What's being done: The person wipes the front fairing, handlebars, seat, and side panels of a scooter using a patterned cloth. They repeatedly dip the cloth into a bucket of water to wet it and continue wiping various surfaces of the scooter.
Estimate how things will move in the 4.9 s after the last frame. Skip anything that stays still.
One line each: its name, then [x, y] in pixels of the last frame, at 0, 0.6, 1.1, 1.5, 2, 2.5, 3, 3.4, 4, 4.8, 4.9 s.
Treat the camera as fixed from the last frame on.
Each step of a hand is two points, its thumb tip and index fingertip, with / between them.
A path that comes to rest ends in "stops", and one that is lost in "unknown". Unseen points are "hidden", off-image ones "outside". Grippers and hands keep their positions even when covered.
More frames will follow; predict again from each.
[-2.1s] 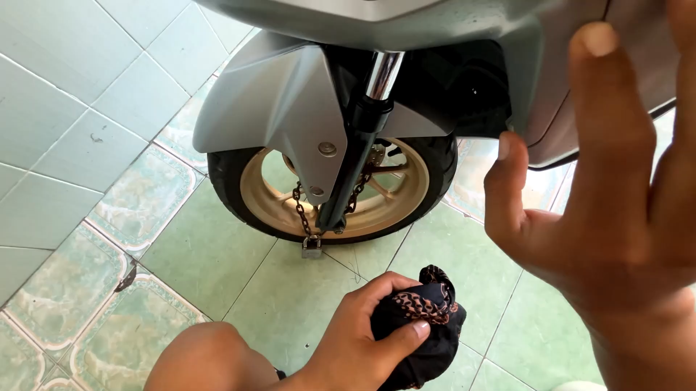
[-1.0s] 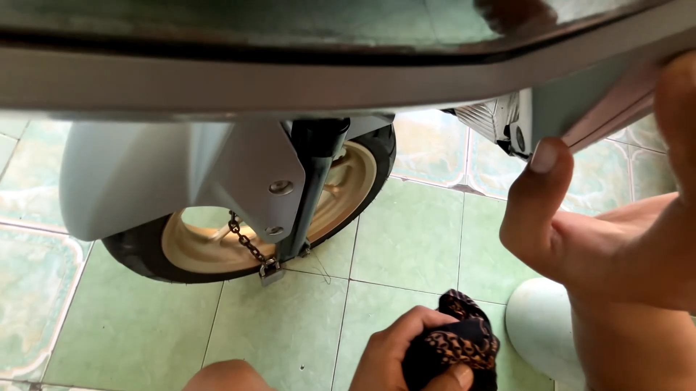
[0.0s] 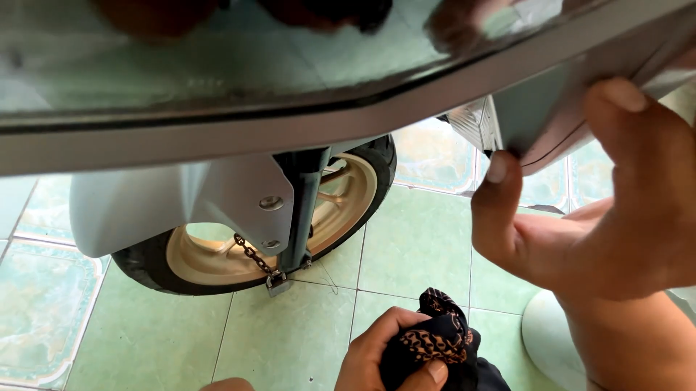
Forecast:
black patterned cloth: [438, 345] [429, 337] [421, 329] [424, 337] [433, 342] [445, 338] [439, 341] [440, 347] [435, 355] [430, 350] [423, 337]
left hand: [439, 364]/[435, 332] [429, 356]/[429, 326] [421, 349]/[421, 321] [427, 356]/[425, 326] [439, 365]/[425, 328] [446, 344]/[439, 318] [441, 345]/[433, 320] [443, 353]/[435, 325] [440, 356]/[431, 325] [431, 339]/[419, 311] [418, 325]/[408, 299]
right hand: [513, 164]/[609, 100] [516, 135]/[668, 22] [492, 134]/[567, 2] [526, 158]/[663, 59] [525, 127]/outside [525, 156]/[588, 23] [524, 176]/[619, 29] [546, 180]/[628, 67] [554, 203]/[611, 112] [528, 237]/[562, 212] [453, 273]/[472, 234]

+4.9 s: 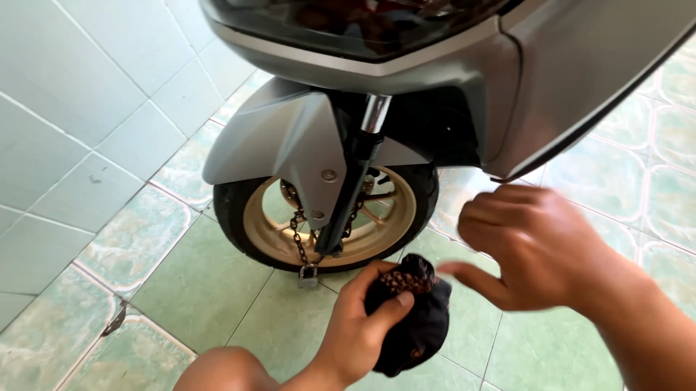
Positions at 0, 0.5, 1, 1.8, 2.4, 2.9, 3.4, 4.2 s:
black patterned cloth: [411, 313] [508, 304] outside outside outside outside outside outside
left hand: [408, 298]/[409, 282] [436, 318]/[457, 279] outside outside outside outside outside outside
right hand: [447, 260]/[471, 236] [576, 303]/[527, 288] outside outside outside/[456, 382] outside/[462, 371] outside/[510, 387] outside/[580, 390]

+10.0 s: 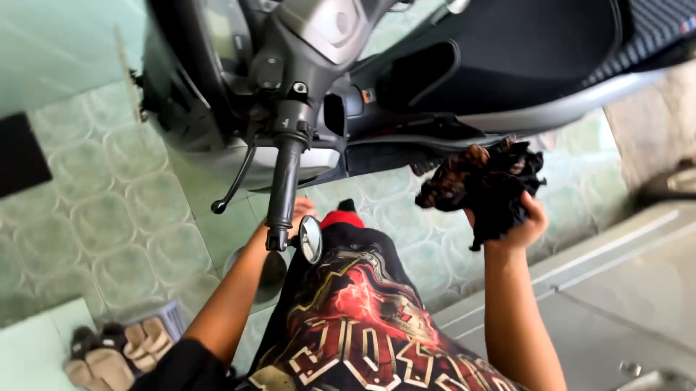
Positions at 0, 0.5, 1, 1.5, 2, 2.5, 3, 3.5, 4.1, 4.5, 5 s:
black patterned cloth: [484, 187] outside [185, 13] outside outside outside outside outside outside outside [228, 5]
left hand: [313, 213]/[311, 208] [222, 213]/[220, 206] [247, 189]/[231, 194] [259, 180]/[239, 185] [265, 148]/[242, 155] [265, 131]/[240, 138] [257, 132]/[238, 159] [248, 132]/[243, 157] [250, 140]/[241, 158] [246, 132]/[235, 156] [242, 137]/[239, 164]
right hand: [528, 198]/[502, 173] [340, 31]/outside [240, 41]/[231, 36] outside outside outside outside outside outside outside outside

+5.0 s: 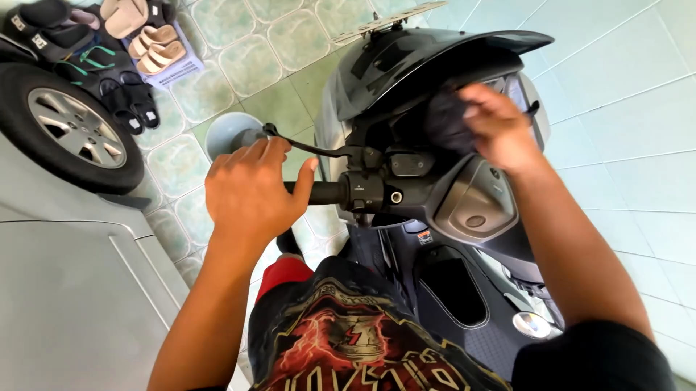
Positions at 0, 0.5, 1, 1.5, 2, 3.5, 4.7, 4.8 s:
black patterned cloth: [451, 117] [466, 169] [463, 215] [290, 338] [292, 388] [516, 368] [556, 384] outside
left hand: [311, 159]/[283, 159] [312, 169]/[284, 180] [316, 205]/[298, 193] [275, 340]/[290, 302] [264, 374]/[266, 348] outside [381, 386]/[384, 369] [376, 384]/[381, 369]
right hand: [465, 118]/[460, 103] [487, 206]/[490, 174] [455, 267]/[443, 244] [282, 376]/[298, 362] outside [492, 363]/[523, 362] outside outside

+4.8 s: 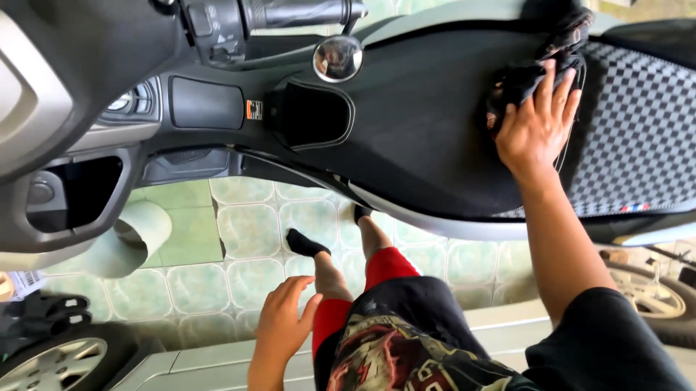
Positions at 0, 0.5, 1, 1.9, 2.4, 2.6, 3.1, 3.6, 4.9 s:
black patterned cloth: [533, 71] [305, 129] [489, 181] [489, 116] [511, 132] [504, 137] [486, 140] [481, 155] [589, 171]
left hand: [319, 296]/[312, 279] [303, 305]/[294, 287] [303, 303]/[297, 287] [355, 284]/[351, 265] [438, 269]/[445, 248] [433, 273]/[442, 251] [369, 257]/[384, 235] [355, 236]/[371, 215] [448, 207]/[474, 181]
right hand: [504, 112]/[522, 86] [337, 181]/[318, 160] [467, 211]/[480, 169] [483, 159]/[486, 124] [484, 192]/[509, 151] [477, 196]/[499, 154] [451, 201]/[489, 164] [422, 196]/[474, 163] [535, 192]/[586, 161]

